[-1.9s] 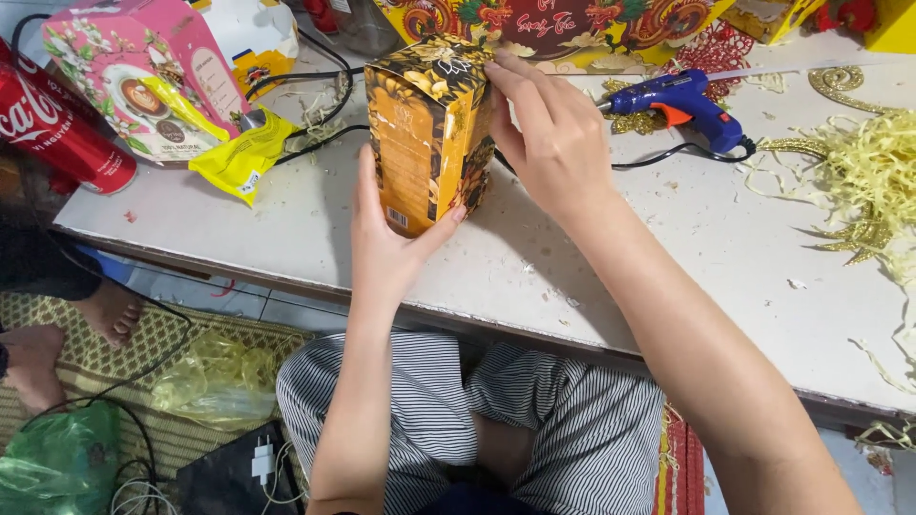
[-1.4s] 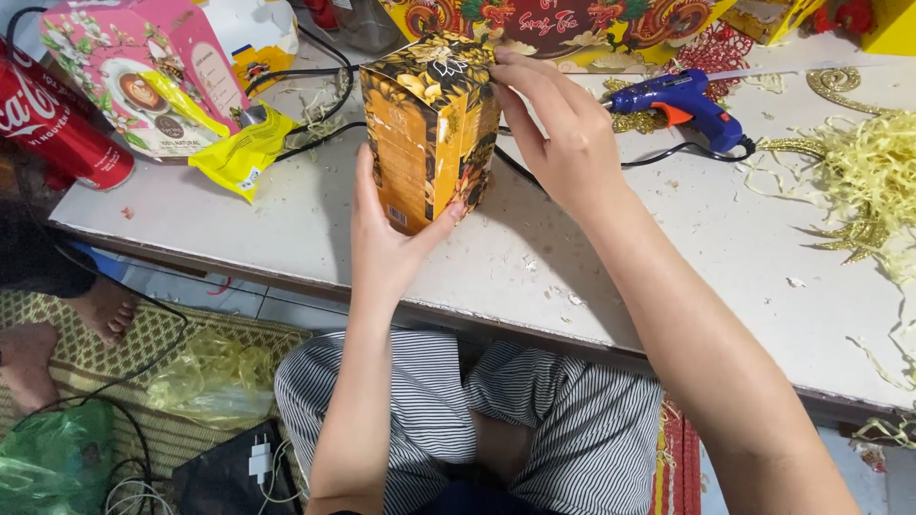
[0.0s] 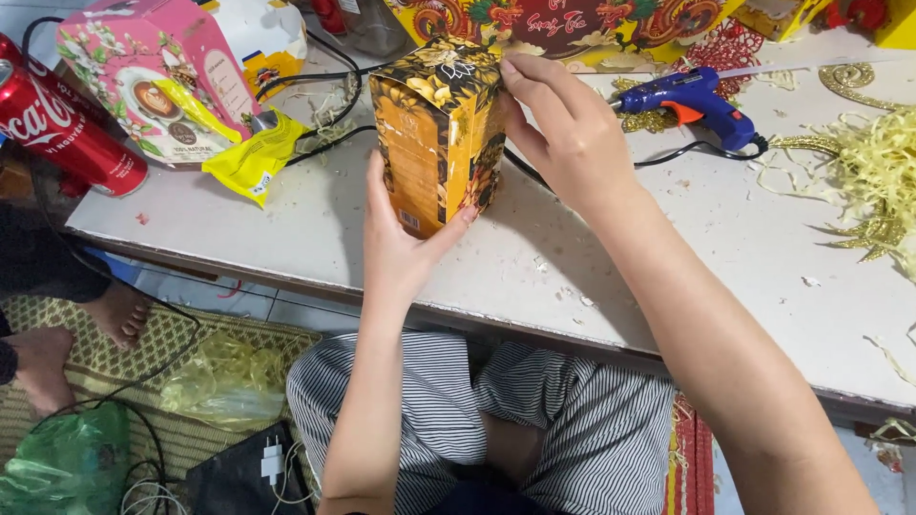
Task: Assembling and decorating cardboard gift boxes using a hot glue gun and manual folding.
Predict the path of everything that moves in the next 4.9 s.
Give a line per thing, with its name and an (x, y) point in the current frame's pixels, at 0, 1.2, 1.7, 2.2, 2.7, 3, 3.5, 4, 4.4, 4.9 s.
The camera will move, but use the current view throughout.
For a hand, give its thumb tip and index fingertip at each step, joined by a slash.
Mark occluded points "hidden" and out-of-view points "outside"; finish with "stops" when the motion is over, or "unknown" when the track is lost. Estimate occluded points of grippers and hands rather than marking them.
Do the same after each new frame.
right hand: (509, 96)/(508, 69) (514, 88)/(513, 68) (516, 82)/(509, 58) (510, 83)/(506, 57) (506, 99)/(501, 51) (513, 93)/(510, 58) (506, 101)/(504, 59) (509, 100)/(508, 58) (510, 89)/(509, 56) (509, 85)/(520, 55)

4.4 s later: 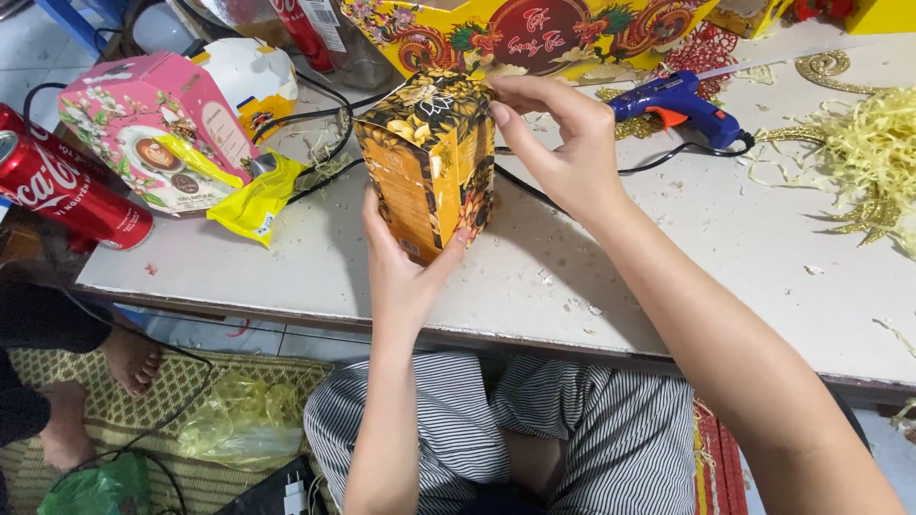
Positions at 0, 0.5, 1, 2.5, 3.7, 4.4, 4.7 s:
right hand: (498, 115)/(494, 84) (496, 111)/(504, 84) (505, 124)/(510, 113) (506, 122)/(500, 119) (509, 125)/(498, 116) (512, 129)/(496, 114) (506, 136)/(493, 118)

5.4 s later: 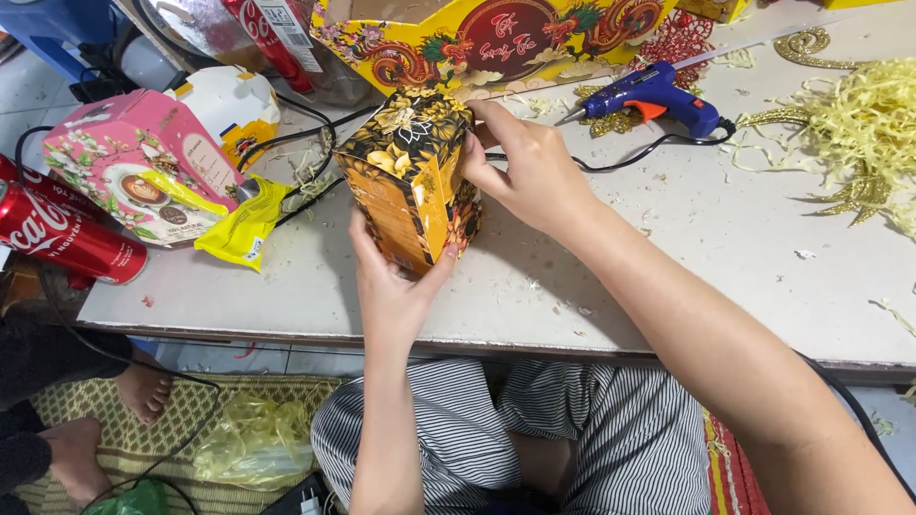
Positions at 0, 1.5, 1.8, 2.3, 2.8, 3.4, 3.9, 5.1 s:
left hand: (454, 256)/(366, 203) (456, 256)/(368, 203) (458, 256)/(371, 204) (458, 255)/(367, 203) (465, 265)/(377, 202) (470, 269)/(383, 203) (461, 260)/(378, 203) (461, 263)/(374, 203)
right hand: (473, 149)/(470, 105) (476, 143)/(470, 110) (477, 144)/(475, 108) (484, 132)/(467, 121) (480, 121)/(488, 109) (483, 118)/(492, 107) (479, 122)/(482, 95) (475, 124)/(477, 108)

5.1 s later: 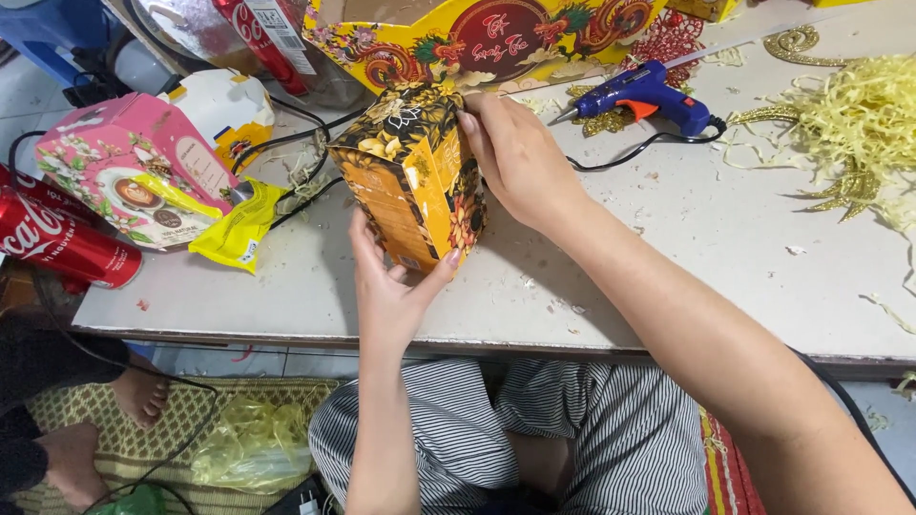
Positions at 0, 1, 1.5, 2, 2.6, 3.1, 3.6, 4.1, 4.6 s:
right hand: (465, 122)/(467, 107) (479, 124)/(478, 99) (487, 101)/(480, 107) (468, 119)/(472, 107) (471, 116)/(474, 101) (465, 119)/(463, 101) (476, 98)/(454, 99) (459, 117)/(455, 102) (465, 112)/(472, 102)

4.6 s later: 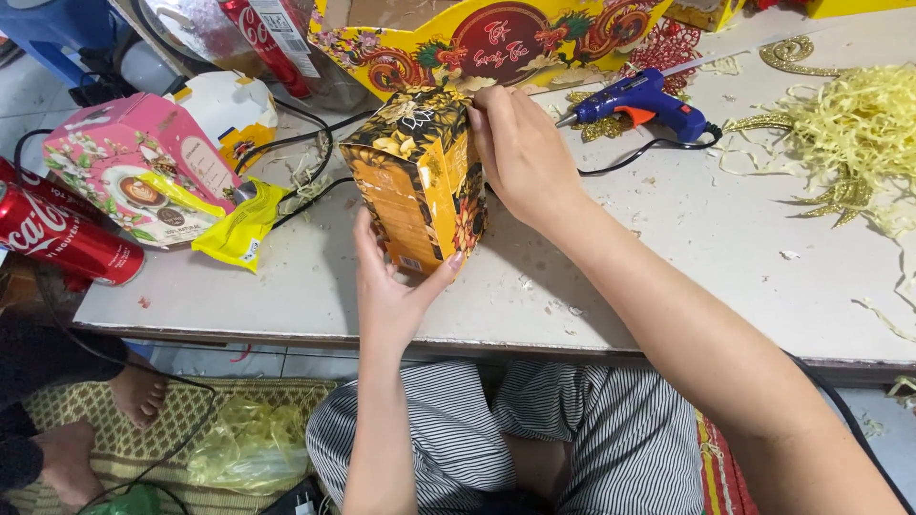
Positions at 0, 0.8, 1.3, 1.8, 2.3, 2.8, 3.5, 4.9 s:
right hand: (472, 115)/(479, 105) (480, 124)/(478, 103) (486, 124)/(483, 101) (485, 103)/(489, 92) (474, 123)/(478, 102) (476, 127)/(482, 104) (488, 125)/(492, 104) (490, 123)/(497, 102)

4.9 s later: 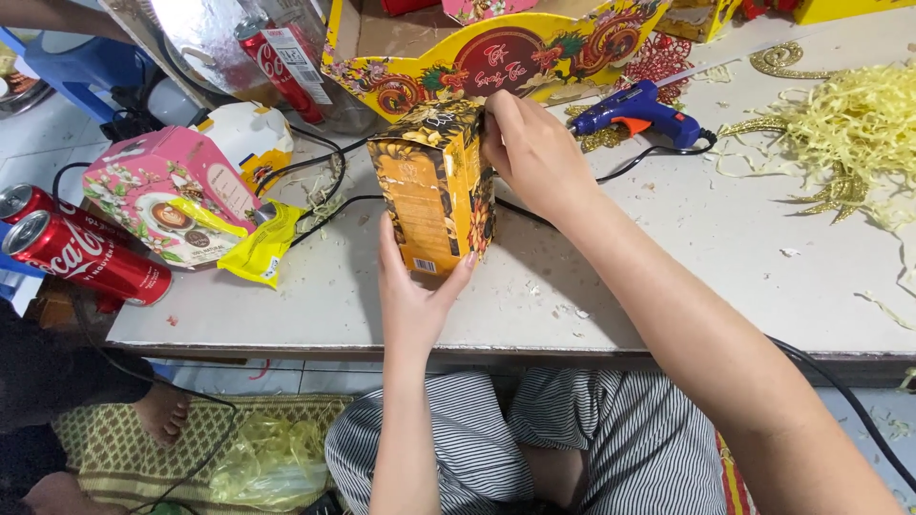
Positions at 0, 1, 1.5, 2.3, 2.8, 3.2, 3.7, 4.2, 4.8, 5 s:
right hand: (491, 133)/(497, 113) (484, 130)/(486, 114) (490, 138)/(493, 114) (490, 136)/(497, 121) (503, 121)/(507, 114) (478, 135)/(488, 124) (479, 129)/(482, 129) (481, 133)/(480, 106) stops

